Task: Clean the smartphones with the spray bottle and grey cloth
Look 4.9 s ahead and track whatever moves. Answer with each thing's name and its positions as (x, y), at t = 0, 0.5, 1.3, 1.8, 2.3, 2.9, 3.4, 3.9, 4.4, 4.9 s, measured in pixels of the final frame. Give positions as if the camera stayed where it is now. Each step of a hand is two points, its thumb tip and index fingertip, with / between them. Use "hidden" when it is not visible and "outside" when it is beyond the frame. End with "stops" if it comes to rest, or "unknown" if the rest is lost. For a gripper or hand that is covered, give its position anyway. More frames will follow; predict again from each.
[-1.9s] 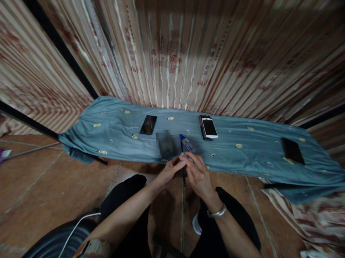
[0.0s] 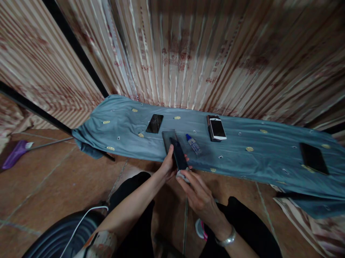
teal smartphone: (179, 156) (177, 155) (189, 171) (187, 165) (183, 160) (175, 158) (176, 159) (184, 165) (197, 157) (196, 168)
small grey cloth: (182, 176) (186, 172) (203, 154) (198, 160) (194, 163) (185, 178) (192, 178) (195, 164) (199, 171) (212, 171)
left hand: (171, 146)/(184, 152) (168, 144)/(183, 149) (188, 158)/(198, 164) (181, 152)/(194, 160) (175, 149)/(189, 154) (171, 145)/(183, 146) (172, 146)/(184, 148) (184, 152)/(192, 155) (196, 162)/(191, 148) (186, 148)/(185, 143)
right hand: (187, 187)/(176, 177) (191, 183)/(181, 175) (206, 157)/(203, 147) (199, 157)/(195, 155) (194, 160)/(189, 159) (184, 173)/(179, 176) (193, 175)/(186, 173) (196, 164)/(193, 158) (200, 163)/(193, 165) (210, 162)/(206, 164)

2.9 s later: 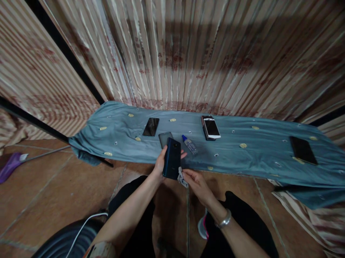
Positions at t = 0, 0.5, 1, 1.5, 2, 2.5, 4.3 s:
teal smartphone: (172, 159) (173, 160) (182, 165) (193, 156) (192, 167) (195, 169) hidden
small grey cloth: (182, 177) (189, 176) (191, 164) (195, 170) (208, 169) (210, 170) (194, 150)
left hand: (167, 146)/(179, 147) (168, 147)/(180, 148) (180, 152)/(188, 155) (192, 162)/(187, 148) (182, 149)/(181, 144) (186, 158)/(202, 164) unknown
right hand: (181, 173)/(177, 176) (189, 174)/(183, 173) (193, 163)/(190, 158) (195, 161)/(190, 165) (205, 160)/(202, 163) (207, 159)/(204, 163) (199, 160)/(194, 146)

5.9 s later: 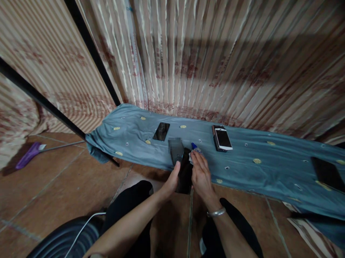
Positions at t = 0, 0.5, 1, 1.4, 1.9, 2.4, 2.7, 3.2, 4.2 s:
teal smartphone: (185, 172) (184, 176) (183, 165) (180, 159) (175, 159) (175, 158) (176, 157) (181, 162) (191, 177)
small grey cloth: (191, 156) (188, 156) (177, 166) (173, 174) (174, 175) (182, 175) (190, 174) (192, 174) (209, 162)
left hand: (180, 161)/(193, 162) (182, 161)/(192, 160) (173, 157)/(191, 161) (166, 153)/(185, 155) (164, 151)/(182, 152) (165, 149)/(183, 151) (165, 149)/(181, 150) (172, 154)/(189, 158) (185, 164)/(200, 171)
right hand: (196, 166)/(192, 152) (190, 167)/(186, 154) (183, 181)/(175, 168) (180, 190)/(170, 178) (182, 189)/(172, 178) (189, 188)/(178, 178) (198, 182)/(188, 174) (195, 179)/(190, 170) (212, 165)/(208, 157)

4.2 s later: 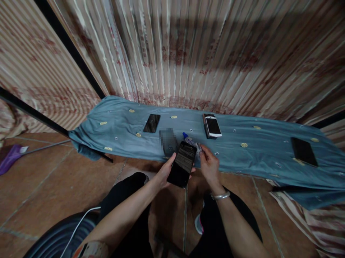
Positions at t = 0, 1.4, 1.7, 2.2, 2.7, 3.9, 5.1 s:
teal smartphone: (182, 165) (173, 154) (168, 151) (169, 156) (172, 166) (161, 154) (158, 151)
small grey cloth: (198, 150) (167, 161) (163, 167) (173, 155) (172, 146) (169, 150) (166, 166)
left hand: (175, 154)/(190, 159) (163, 147)/(179, 154) (161, 144)/(176, 147) (163, 148)/(177, 150) (169, 154)/(180, 157) (156, 147)/(169, 148) (149, 142)/(163, 143)
right hand: (201, 152)/(197, 145) (171, 172)/(162, 161) (169, 177)/(159, 168) (179, 163)/(170, 154) (176, 153)/(170, 142) (174, 156)/(166, 148) (173, 166)/(166, 160)

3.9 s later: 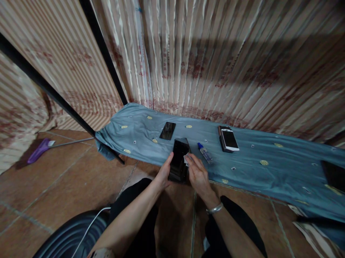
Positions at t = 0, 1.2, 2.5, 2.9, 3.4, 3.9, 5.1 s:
teal smartphone: (178, 161) (175, 158) (184, 188) (181, 184) (182, 163) (187, 154) (189, 155)
small grey cloth: (187, 158) (184, 174) (189, 158) (199, 164) (194, 168) (200, 171) (185, 155)
left hand: (174, 154)/(186, 157) (167, 149)/(181, 151) (186, 170)/(194, 177) (179, 172)/(188, 175) (177, 154)/(190, 158) (178, 146)/(193, 147) (180, 147)/(194, 152)
right hand: (192, 165)/(184, 156) (191, 175)/(184, 168) (195, 165)/(186, 157) (199, 165)/(195, 160) (194, 165)/(191, 162) (201, 173)/(202, 164) (189, 161)/(182, 152)

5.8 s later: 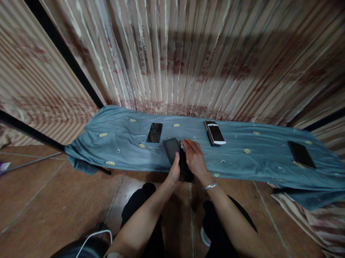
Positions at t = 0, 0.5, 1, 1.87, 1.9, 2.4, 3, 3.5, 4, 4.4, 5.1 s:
teal smartphone: (185, 163) (186, 160) (183, 158) (180, 156) (180, 156) (182, 155) (188, 169) (188, 165) (180, 156) (175, 154) (175, 155)
small grey cloth: (183, 145) (190, 146) (188, 154) (182, 171) (182, 171) (179, 165) (189, 147) (199, 150) (192, 158) (187, 171) (179, 168)
left hand: (178, 153)/(188, 150) (180, 153)/(190, 152) (177, 152)/(188, 152) (171, 150)/(185, 148) (171, 150)/(185, 148) (169, 149)/(187, 151) (188, 157)/(193, 157) (183, 157)/(193, 158) (174, 150)/(185, 151) (167, 147)/(179, 146) (166, 149)/(181, 148)
right hand: (186, 149)/(180, 141) (195, 151)/(189, 143) (192, 160)/(186, 151) (188, 179)/(179, 168) (187, 179)/(178, 168) (184, 176)/(175, 167) (193, 153)/(187, 143) (199, 148)/(195, 145) (192, 155)/(187, 155) (188, 168)/(182, 166) (186, 174)/(177, 166)

